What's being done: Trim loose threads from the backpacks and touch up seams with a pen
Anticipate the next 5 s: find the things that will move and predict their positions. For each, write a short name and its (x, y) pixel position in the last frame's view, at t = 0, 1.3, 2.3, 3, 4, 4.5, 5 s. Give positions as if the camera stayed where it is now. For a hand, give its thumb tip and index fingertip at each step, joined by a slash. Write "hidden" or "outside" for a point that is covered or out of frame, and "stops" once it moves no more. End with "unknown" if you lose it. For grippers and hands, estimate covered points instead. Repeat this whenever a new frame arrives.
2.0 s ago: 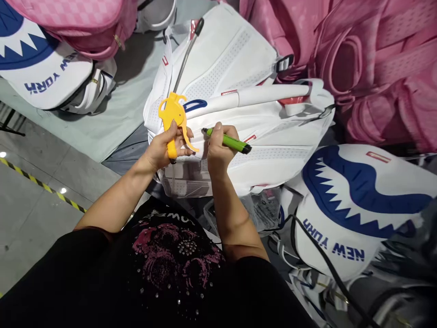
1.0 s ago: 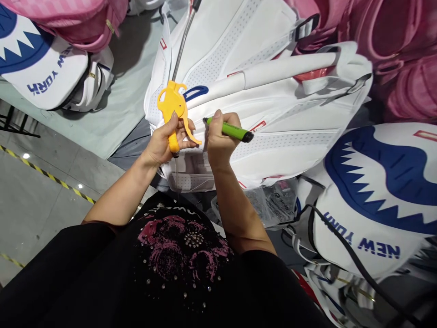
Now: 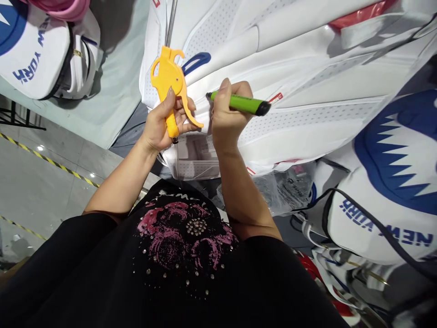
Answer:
green touch-up pen: (240, 103) (240, 99) (241, 103) (228, 114) (231, 113) (230, 113) (233, 111)
right hand: (225, 79)/(219, 101) (229, 72)/(221, 101) (228, 78)/(223, 96) (210, 107)/(210, 98) (212, 106)/(211, 100) (213, 106)/(212, 100) (210, 104)/(210, 100)

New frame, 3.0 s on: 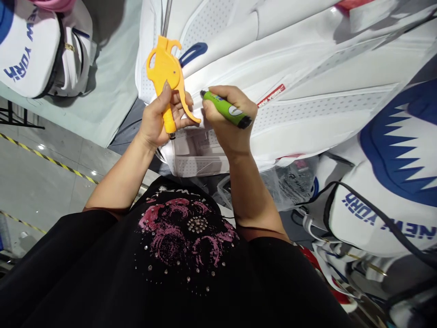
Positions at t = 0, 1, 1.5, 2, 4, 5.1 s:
yellow air blow gun: (165, 69) (170, 73) (170, 73) (171, 71) (154, 100) (234, 169)
white shark-print backpack: (294, 82) (291, 84) (291, 84) (292, 83) (263, 132) (256, 104)
clear plastic bag of pens: (290, 182) (290, 182) (290, 182) (290, 182) (285, 201) (288, 201)
left hand: (167, 81)/(182, 94) (167, 84)/(188, 96) (168, 86)/(185, 97) (168, 85)/(187, 99) (167, 116)/(175, 115) (174, 73)/(178, 86)
right hand: (207, 102)/(207, 92) (209, 100)/(208, 94) (210, 101)/(209, 94) (207, 98)/(207, 94) (232, 193)/(237, 182) (226, 188)/(225, 158)

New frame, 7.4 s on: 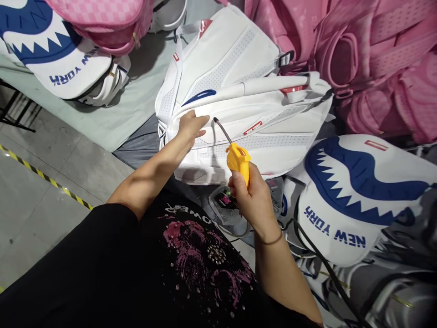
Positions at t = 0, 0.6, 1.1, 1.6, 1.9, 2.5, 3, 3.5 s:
yellow air blow gun: (238, 159) (242, 154) (242, 150) (245, 148) (256, 155) (229, 195) (281, 210) outside
white shark-print backpack: (250, 130) (244, 131) (241, 131) (241, 129) (244, 128) (254, 131) (244, 130) (225, 152)
clear plastic bag of pens: (229, 202) (229, 202) (229, 202) (229, 202) (229, 202) (229, 202) (229, 202) (268, 224)
left hand: (209, 117)/(205, 115) (207, 121)/(206, 117) (208, 121)/(207, 116) (208, 121)/(208, 116) (205, 111)/(206, 112) (203, 107)/(201, 111) (211, 139)/(207, 123) (264, 206)/(272, 209)
right hand: (233, 171)/(231, 163) (235, 166)/(237, 165) (234, 159)/(237, 165) (238, 155)/(239, 165) (249, 165)/(244, 165) (229, 204)/(219, 199) (268, 220)/(262, 213) outside

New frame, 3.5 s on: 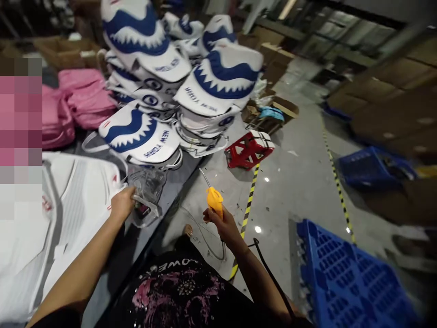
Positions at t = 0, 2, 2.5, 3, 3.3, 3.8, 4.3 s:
yellow air blow gun: (215, 200) hidden hidden (262, 163) (249, 205) (175, 179) (149, 192)
white shark-print backpack: (65, 223) (65, 223) (65, 223) (65, 223) (65, 223) (65, 223) (73, 210)
clear plastic bag of pens: (147, 191) (241, 78) hidden hidden hidden hidden hidden
left hand: (133, 194)/(140, 186) (251, 81)/(245, 82) (256, 140)/(252, 142) (241, 216)/(236, 216) (221, 281)/(213, 278) (131, 323)/(111, 324) (9, 274)/(16, 277)

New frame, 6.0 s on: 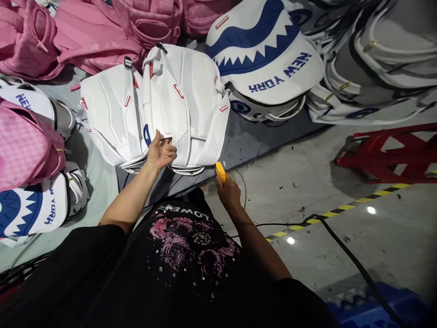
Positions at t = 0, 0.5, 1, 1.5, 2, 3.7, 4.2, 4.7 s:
yellow air blow gun: (221, 172) (203, 196) (205, 189) (238, 193) (235, 171) (255, 190) (238, 156) (222, 123)
white shark-print backpack: (184, 109) (184, 107) (184, 111) (192, 112) (193, 126) (200, 139) (223, 98) (203, 97)
left hand: (156, 129)/(167, 136) (162, 127)/(173, 132) (190, 164)/(202, 150) (176, 128)/(178, 122) (199, 190)/(193, 170) (210, 110)/(201, 120) (292, 173)/(277, 170) unknown
right hand: (219, 175)/(221, 175) (201, 203)/(203, 200) (203, 194)/(205, 191) (238, 197)/(230, 186) (234, 176)/(231, 178) (252, 182)/(262, 192) unknown

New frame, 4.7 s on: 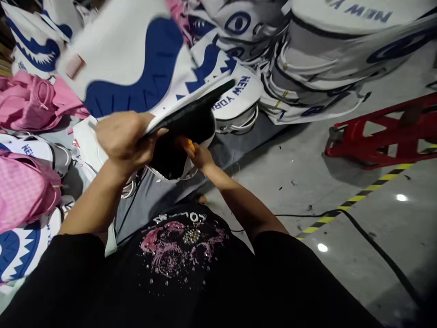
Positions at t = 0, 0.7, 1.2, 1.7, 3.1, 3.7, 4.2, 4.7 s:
yellow air blow gun: (187, 145) (187, 135) (171, 137) (177, 135) (202, 124) (201, 122) (200, 120) (138, 154)
white shark-print backpack: (165, 130) (155, 130) (156, 127) (161, 127) (170, 146) (221, 61) (224, 67) (224, 67)
white shark-print backpack: (92, 150) (92, 150) (92, 150) (92, 150) (92, 150) (92, 150) (102, 157) (114, 178)
right hand: (185, 151)/(189, 150) (183, 140)/(192, 139) (167, 140)/(176, 137) (179, 138)/(188, 128) (196, 127)/(198, 132) unknown

